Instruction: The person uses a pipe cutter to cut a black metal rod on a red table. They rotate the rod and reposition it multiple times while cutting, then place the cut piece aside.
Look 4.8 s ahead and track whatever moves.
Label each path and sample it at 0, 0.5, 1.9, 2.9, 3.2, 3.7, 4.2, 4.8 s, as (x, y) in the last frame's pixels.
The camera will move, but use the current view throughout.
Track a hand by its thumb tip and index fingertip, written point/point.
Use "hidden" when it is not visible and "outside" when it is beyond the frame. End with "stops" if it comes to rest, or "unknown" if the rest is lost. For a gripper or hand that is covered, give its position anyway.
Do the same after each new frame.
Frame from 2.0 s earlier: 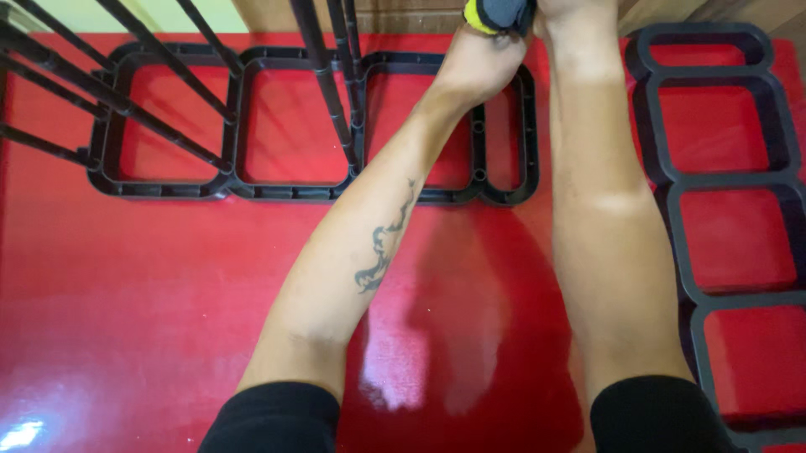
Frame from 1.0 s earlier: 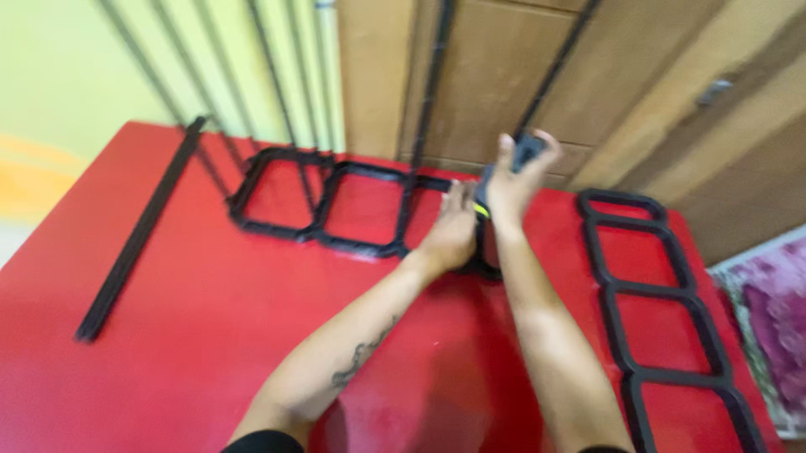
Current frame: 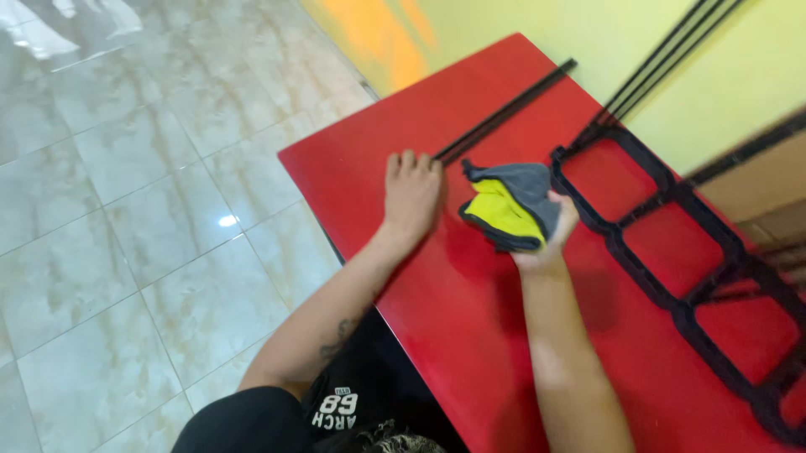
grey and yellow cloth: (510, 205) (507, 210) (499, 224) (445, 213) (448, 219) (460, 226) (443, 235) (446, 227)
black metal rod: (499, 118) (522, 128) (527, 88) (498, 103) (491, 135) (500, 159) (507, 154) (489, 140)
left hand: (433, 177)/(430, 171) (452, 195)/(440, 188) (518, 246)/(481, 215) (429, 233)/(429, 233) (428, 241)/(436, 242) (434, 249)/(440, 256) (437, 246)/(444, 251) (431, 244)/(437, 248)
right hand: (551, 192)/(521, 174) (548, 195)/(522, 168) (522, 174)/(516, 156) (451, 218)/(446, 185) (461, 230)/(442, 199) (458, 249)/(432, 216) (458, 244)/(443, 218) (446, 242)/(435, 214)

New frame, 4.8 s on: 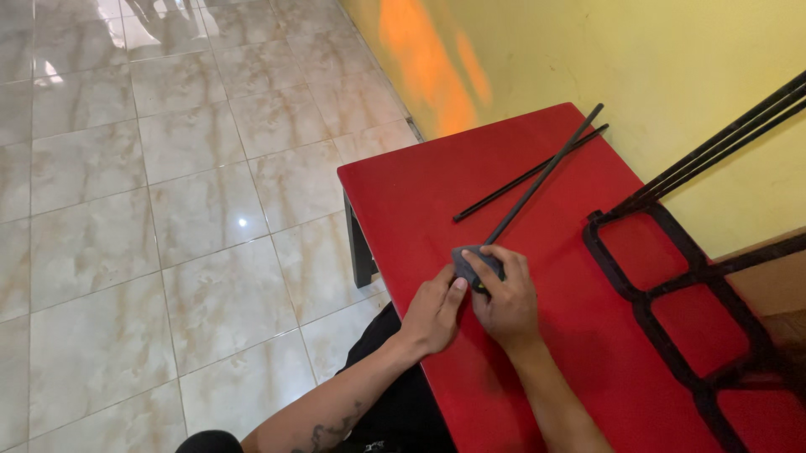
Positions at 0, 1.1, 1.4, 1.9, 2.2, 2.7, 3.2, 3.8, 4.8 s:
grey and yellow cloth: (476, 266) (474, 260) (445, 268) (438, 290) (474, 255) (480, 280) (460, 277) (507, 294) (666, 342)
black metal rod: (530, 191) (540, 188) (514, 175) (510, 183) (547, 146) (457, 136) (413, 138) (449, 169) (486, 250)
left hand: (460, 279)/(464, 284) (445, 268)/(442, 275) (418, 258)/(426, 273) (419, 257)/(424, 274) (457, 270)/(456, 257) (466, 240)/(463, 231) (426, 174)/(445, 202) (449, 175)/(471, 201) (551, 281)/(534, 270)
right hand: (474, 279)/(468, 251) (472, 271)/(470, 246) (443, 282)/(436, 257) (431, 291)/(429, 267) (465, 267)/(480, 246) (475, 273)/(483, 253) (470, 287)/(473, 257) (520, 303)/(519, 262) (678, 336)/(679, 305)

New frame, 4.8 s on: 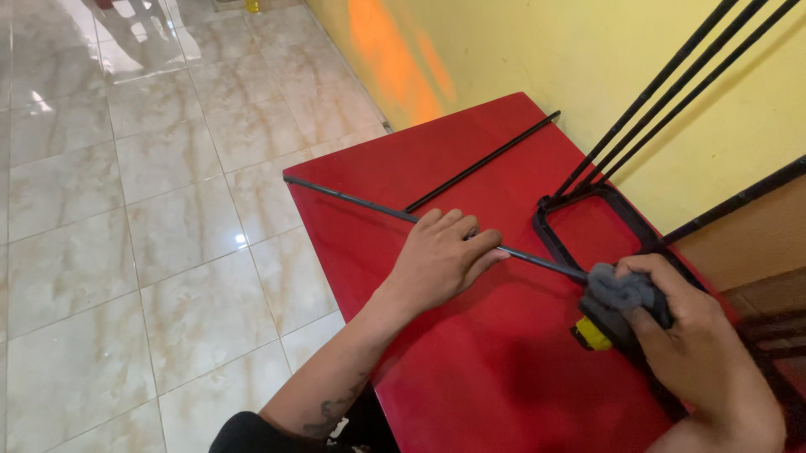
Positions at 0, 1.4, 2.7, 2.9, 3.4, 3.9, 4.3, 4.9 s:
grey and yellow cloth: (617, 306) (569, 242) (471, 255) (524, 247) (623, 307) (724, 329) (537, 282) (528, 284)
black metal rod: (441, 228) (451, 295) (437, 273) (472, 292) (528, 339) (482, 329) (469, 329) (449, 345)
left hand: (504, 253)/(489, 245) (502, 279)/(484, 286) (446, 267)/(444, 283) (483, 284)/(479, 297) (545, 333)/(543, 345) (501, 322)/(495, 346) (488, 319)/(478, 341) (475, 331)/(461, 351)
right hand: (628, 299)/(627, 268) (602, 234)/(595, 221) (492, 238)/(496, 223) (557, 234)/(566, 224) (666, 292)/(686, 285) (777, 335)/outside (567, 276)/(584, 260) (556, 278)/(574, 268)

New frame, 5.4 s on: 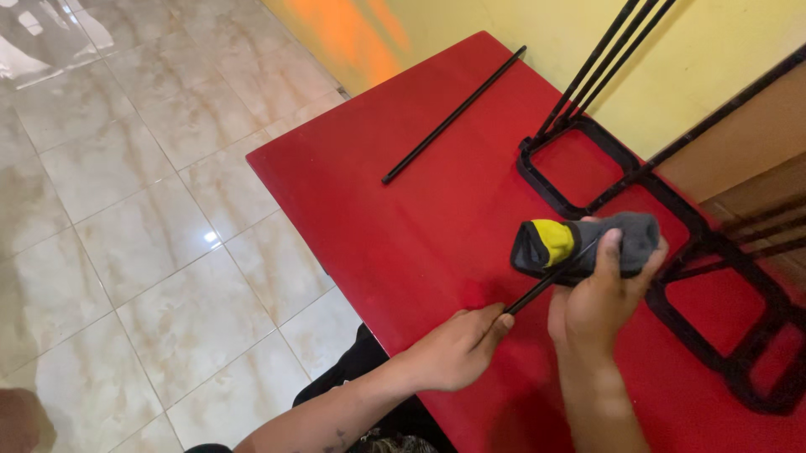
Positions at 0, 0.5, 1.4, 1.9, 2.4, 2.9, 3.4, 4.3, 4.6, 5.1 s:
grey and yellow cloth: (582, 248) (534, 266) (647, 379) (558, 370) (560, 359) (560, 389) (529, 375) outside outside (711, 416)
black metal rod: (485, 330) (484, 316) (637, 320) (553, 340) (566, 334) (562, 359) (539, 347) outside (686, 418) outside
left hand: (509, 320)/(498, 337) (509, 305)/(507, 315) (639, 330)/(654, 285) (563, 325)/(522, 313) (571, 321)/(547, 312) (567, 325)/(529, 320) (554, 324)/(535, 311) (584, 386)/(538, 372) (599, 255)/(544, 255) (665, 392)/(675, 370)
right hand: (612, 235)/(637, 223) (555, 252)/(575, 242) (656, 374)/(665, 334) (565, 377)/(565, 338) (564, 370)/(567, 325) (547, 373)/(561, 344) (538, 386)/(543, 358) outside outside (750, 443)/(713, 392)

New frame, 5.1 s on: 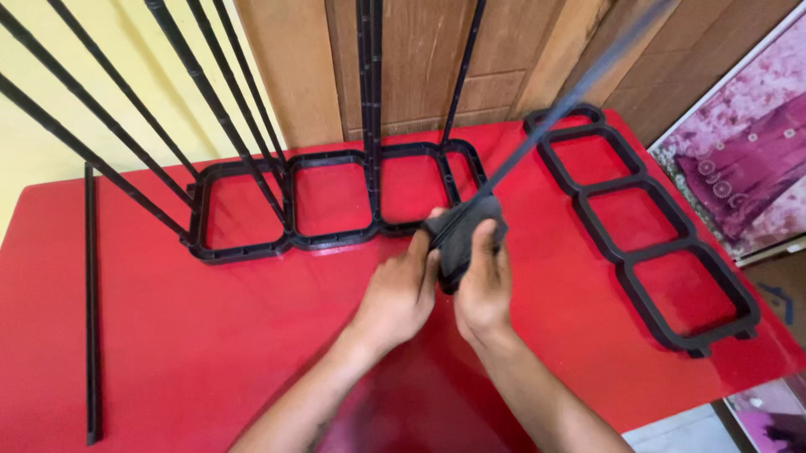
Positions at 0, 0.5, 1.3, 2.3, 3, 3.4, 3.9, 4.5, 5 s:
grey and yellow cloth: (463, 237) (460, 239) (425, 234) (486, 235) (441, 244) (482, 243) (436, 242) (488, 232) (416, 208)
black metal rod: (529, 141) (546, 160) (457, 149) (537, 177) (492, 147) (537, 189) (468, 175) (527, 185) (425, 180)
left hand: (435, 257)/(426, 235) (432, 261)/(423, 247) (407, 251)/(407, 230) (438, 276)/(429, 291) (426, 262)/(430, 273) (436, 275)/(425, 286) (425, 275)/(416, 271) (441, 285)/(422, 287) (399, 255)/(386, 256)
right hand: (485, 229)/(452, 222) (451, 220)/(456, 219) (429, 236)/(426, 217) (513, 205)/(502, 209) (435, 239)/(426, 242) (490, 218)/(480, 218) (429, 245)/(428, 237) (493, 212)/(492, 205) (398, 212)/(404, 205)

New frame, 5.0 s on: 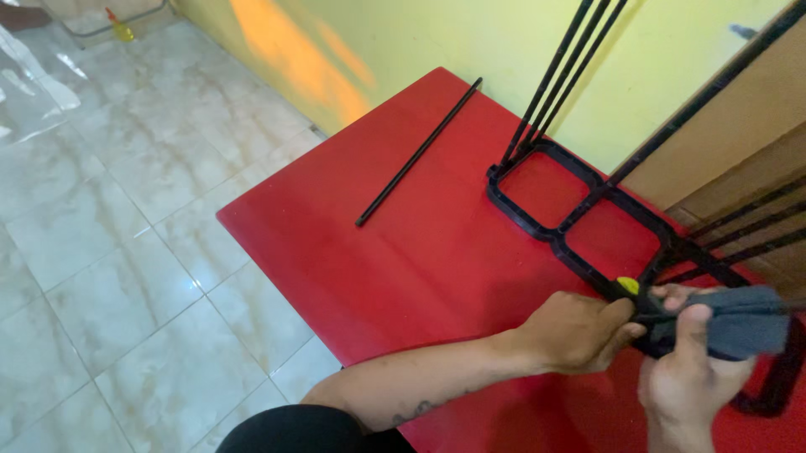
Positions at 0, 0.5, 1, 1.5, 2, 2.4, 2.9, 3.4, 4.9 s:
grey and yellow cloth: (712, 321) (647, 290) (698, 272) (694, 284) (594, 301) (620, 305) (770, 355) (734, 327) (598, 359)
black metal rod: (743, 310) (711, 249) (730, 257) (714, 256) (744, 210) outside outside outside hidden
left hand: (635, 334)/(616, 323) (604, 307)/(586, 308) (608, 304)/(608, 283) (596, 323)/(593, 303) (562, 307)/(578, 297) (579, 319)/(584, 307) (630, 339)/(625, 296) outside/(778, 351) (663, 334)/(627, 295)
right hand: (691, 308)/(697, 307) (621, 284)/(626, 272) (662, 285)/(710, 262) (666, 279)/(685, 271) (598, 300)/(605, 286) (610, 316)/(631, 299) (774, 350)/(797, 330) (764, 320)/(763, 309) (634, 285)/(628, 277)

